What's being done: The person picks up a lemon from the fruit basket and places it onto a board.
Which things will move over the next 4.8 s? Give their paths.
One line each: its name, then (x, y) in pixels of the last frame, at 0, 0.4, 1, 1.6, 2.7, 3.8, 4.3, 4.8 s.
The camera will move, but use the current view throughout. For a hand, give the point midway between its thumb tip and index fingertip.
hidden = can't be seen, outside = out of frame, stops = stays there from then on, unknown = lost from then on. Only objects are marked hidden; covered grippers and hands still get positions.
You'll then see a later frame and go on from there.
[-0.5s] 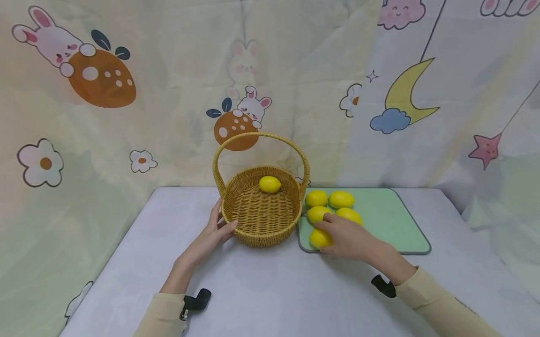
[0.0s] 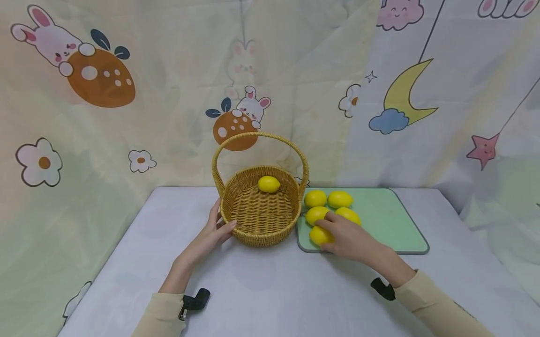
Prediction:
yellow lemon: (269, 184) (269, 184) (269, 184) (265, 184) (268, 198) (295, 210) (329, 220) (353, 229)
right hand: (321, 239) (321, 237) (305, 207) (266, 194) (264, 197) (298, 214) (330, 222) (353, 232)

